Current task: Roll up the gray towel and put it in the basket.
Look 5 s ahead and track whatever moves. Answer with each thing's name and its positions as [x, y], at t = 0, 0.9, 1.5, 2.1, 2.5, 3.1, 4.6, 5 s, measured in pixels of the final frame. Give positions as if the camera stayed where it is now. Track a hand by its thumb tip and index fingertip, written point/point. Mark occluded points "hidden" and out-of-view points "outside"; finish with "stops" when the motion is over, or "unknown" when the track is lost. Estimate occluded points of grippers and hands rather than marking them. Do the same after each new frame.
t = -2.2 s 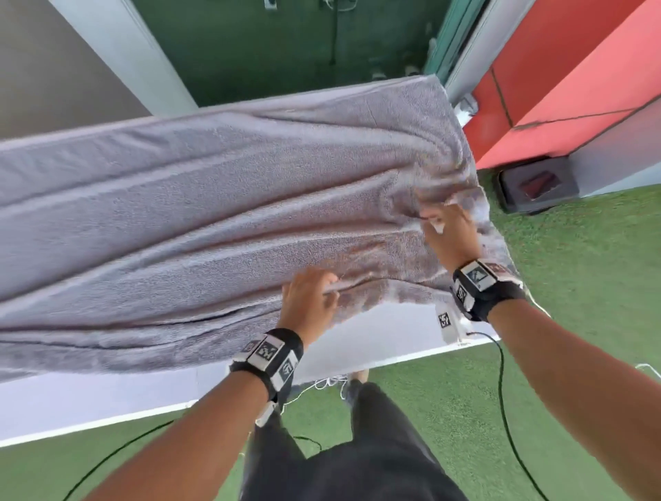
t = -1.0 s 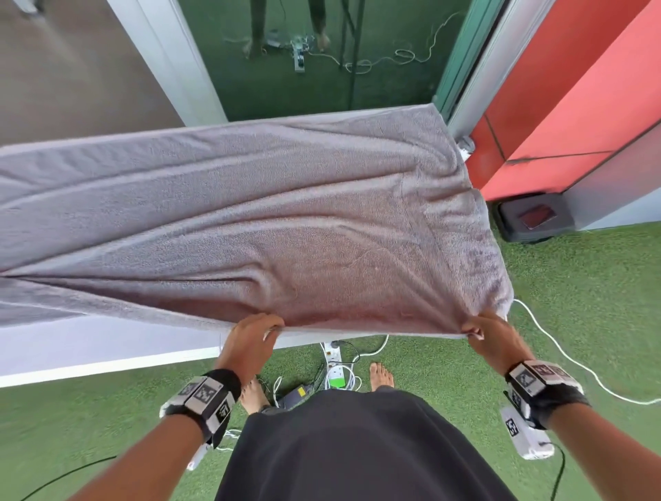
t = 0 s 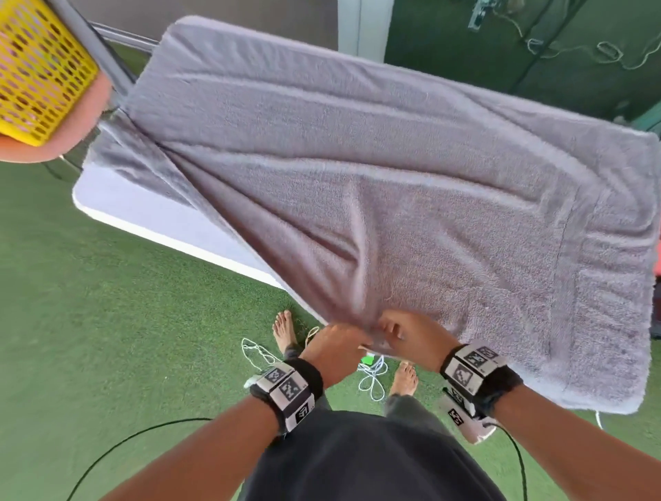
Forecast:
gray towel: [387, 201] [362, 176] [345, 178] [323, 189] [364, 216] stops
left hand: [364, 343]/[370, 343] [198, 207]/[218, 201] [48, 187]/[65, 181] [14, 246]/[27, 229] [97, 318]/[110, 308] unknown
right hand: [381, 337]/[376, 333] [224, 227]/[224, 222] [195, 260]/[186, 255] [186, 292]/[177, 294] [266, 338]/[269, 335] unknown

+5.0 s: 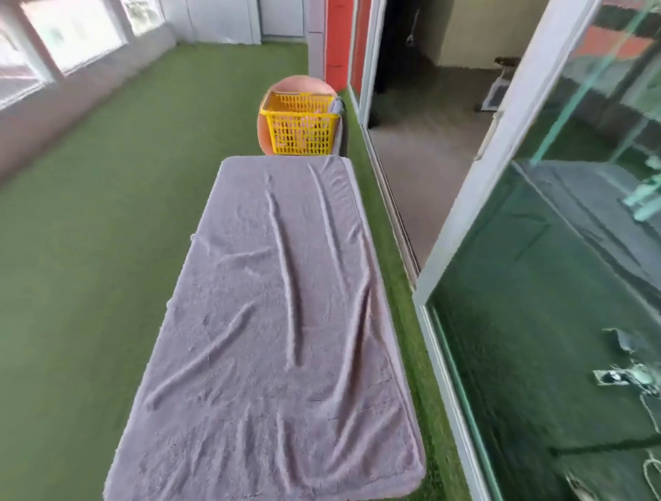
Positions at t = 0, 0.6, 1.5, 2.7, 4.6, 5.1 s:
gray towel: [281, 320] [281, 320] [268, 329] [284, 294] stops

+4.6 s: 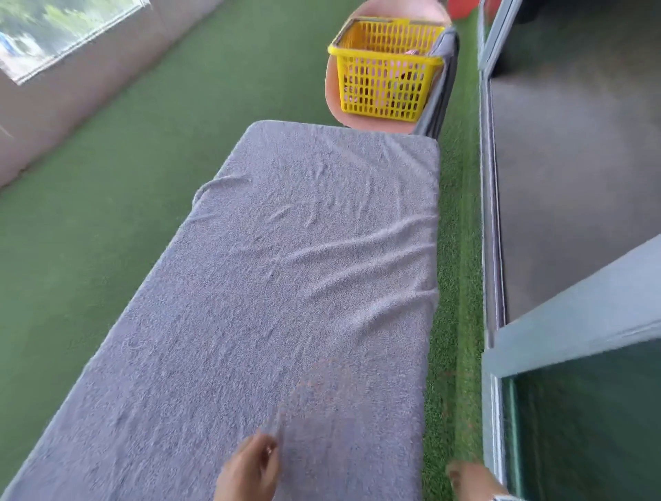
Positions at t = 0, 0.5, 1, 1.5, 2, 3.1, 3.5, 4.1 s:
gray towel: [284, 305] [284, 305] [284, 305] [284, 305] outside outside outside outside

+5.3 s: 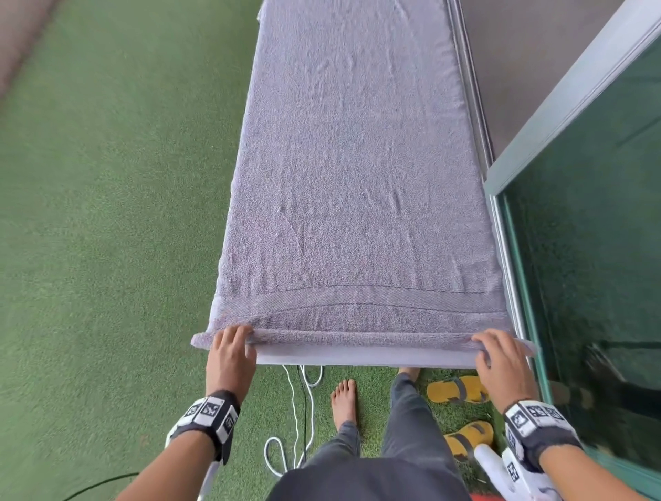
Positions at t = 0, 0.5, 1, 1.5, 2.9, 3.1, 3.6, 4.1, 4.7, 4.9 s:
gray towel: [362, 181] [362, 182] [359, 176] [359, 181] [359, 167] [358, 170] [359, 172] [360, 188] stops
left hand: [248, 353]/[252, 337] [244, 330]/[240, 322] [241, 340]/[251, 330] [249, 347]/[256, 331] [246, 330]/[258, 308] [250, 319]/[260, 315] [269, 339]/[267, 311] [265, 332]/[271, 335] [252, 342]/[265, 318] [274, 365]/[270, 335]
right hand: [483, 360]/[476, 344] [488, 341]/[484, 332] [482, 345]/[472, 331] [476, 351]/[469, 335] [465, 334]/[458, 308] [470, 325]/[462, 312] [453, 340]/[453, 312] [463, 327]/[459, 328] [468, 311]/[459, 294] [458, 347]/[461, 315]

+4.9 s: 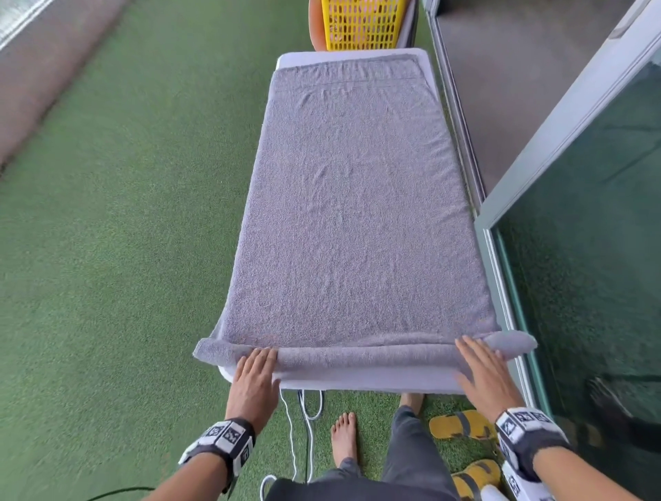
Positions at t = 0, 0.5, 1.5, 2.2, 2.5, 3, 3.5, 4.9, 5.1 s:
gray towel: [358, 222] [357, 219] [355, 222] [356, 217] [357, 219] [357, 208] [361, 207] [358, 265] [359, 271]
left hand: [277, 388]/[274, 358] [274, 380]/[272, 352] [281, 368]/[281, 345] [276, 341]/[271, 316] [284, 348]/[283, 344] [278, 328]/[275, 318] [308, 326]/[311, 303] [258, 342]/[261, 313] [268, 380]/[274, 359]
right hand: [454, 371]/[457, 340] [454, 352]/[452, 325] [449, 346]/[437, 329] [436, 306]/[428, 290] [447, 327]/[435, 315] [433, 293]/[421, 282] [463, 292]/[447, 275] [444, 351]/[449, 322] [450, 378]/[448, 341]

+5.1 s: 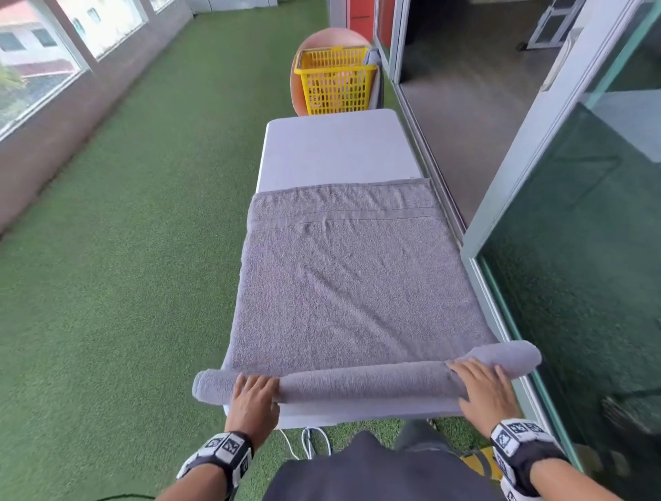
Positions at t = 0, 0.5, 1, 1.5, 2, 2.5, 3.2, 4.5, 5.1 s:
gray towel: [356, 300] [359, 303] [359, 304] [359, 312] [361, 317] [361, 311] [357, 303] [360, 320] [360, 321]
left hand: [275, 420]/[280, 396] [278, 428]/[281, 403] [295, 393]/[289, 391] [286, 409]/[287, 397] [285, 412]/[288, 401] [281, 389]/[287, 378] [281, 362]/[286, 375] [287, 372]/[289, 377] [292, 357]/[286, 336]
right hand: [456, 397]/[448, 359] [456, 391]/[449, 364] [454, 382]/[445, 354] [455, 387]/[444, 359] [464, 413]/[450, 378] [463, 368]/[446, 354] [446, 351]/[435, 345] [443, 355]/[433, 343] [433, 339]/[429, 315]

